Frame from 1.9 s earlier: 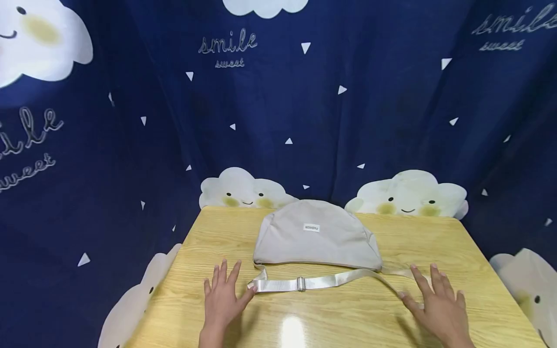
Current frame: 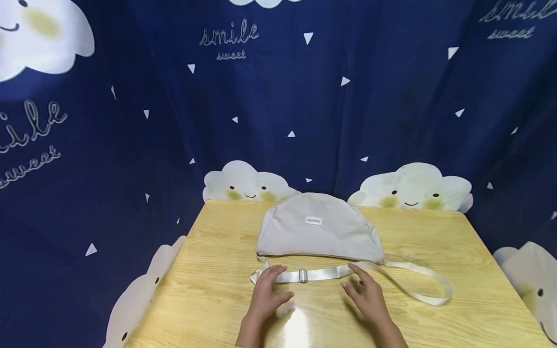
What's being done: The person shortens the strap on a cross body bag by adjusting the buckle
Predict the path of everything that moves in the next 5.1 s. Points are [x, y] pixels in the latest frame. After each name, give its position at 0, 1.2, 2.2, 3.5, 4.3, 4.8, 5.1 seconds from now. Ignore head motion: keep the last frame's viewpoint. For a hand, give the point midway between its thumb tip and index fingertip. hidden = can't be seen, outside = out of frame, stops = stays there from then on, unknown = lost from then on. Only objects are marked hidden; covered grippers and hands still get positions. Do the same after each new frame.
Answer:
left hand: [292, 281] [304, 275] stops
right hand: [348, 273] [322, 270] [323, 270] [322, 274] [326, 272] [331, 274] [331, 274]

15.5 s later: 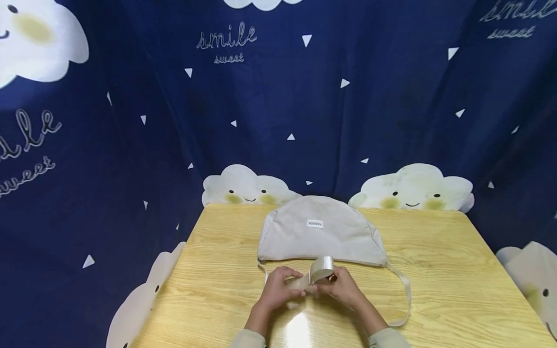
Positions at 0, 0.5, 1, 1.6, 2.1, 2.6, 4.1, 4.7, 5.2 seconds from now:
left hand: [306, 284] [303, 283] [296, 281] [284, 283] [303, 285] [308, 287] [287, 275] [277, 275] [292, 278]

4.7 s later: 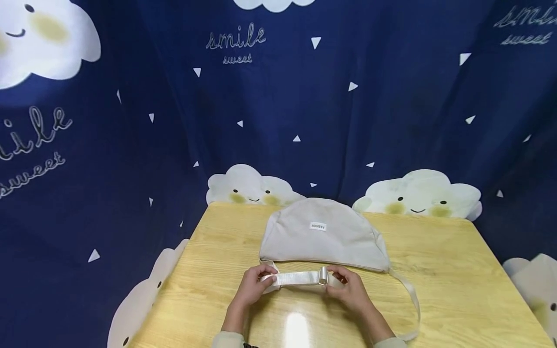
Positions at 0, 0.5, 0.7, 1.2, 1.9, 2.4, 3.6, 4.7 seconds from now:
cream crossbody bag strap with metal buckle: [323, 276] [322, 276] [321, 276] [318, 277] [319, 278] [319, 277] [321, 285] [318, 288]
left hand: [279, 277] [294, 280] [299, 278] [312, 281] [317, 283] [310, 281] [292, 281] [293, 284]
right hand: [328, 280] [326, 278] [326, 278] [322, 279] [324, 280] [324, 278] [324, 287] [320, 288]

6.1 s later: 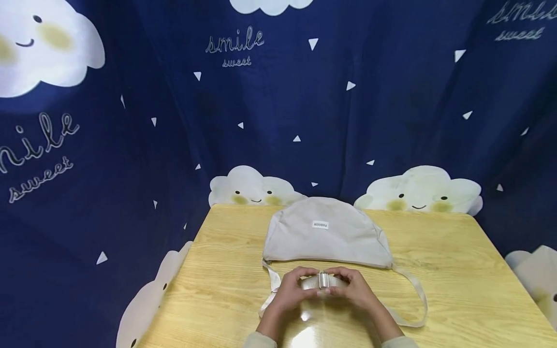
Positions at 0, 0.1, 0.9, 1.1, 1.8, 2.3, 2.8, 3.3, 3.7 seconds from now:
right hand: [327, 279] [327, 280] [336, 279] [343, 282] [348, 283] [349, 282] [345, 287] stops

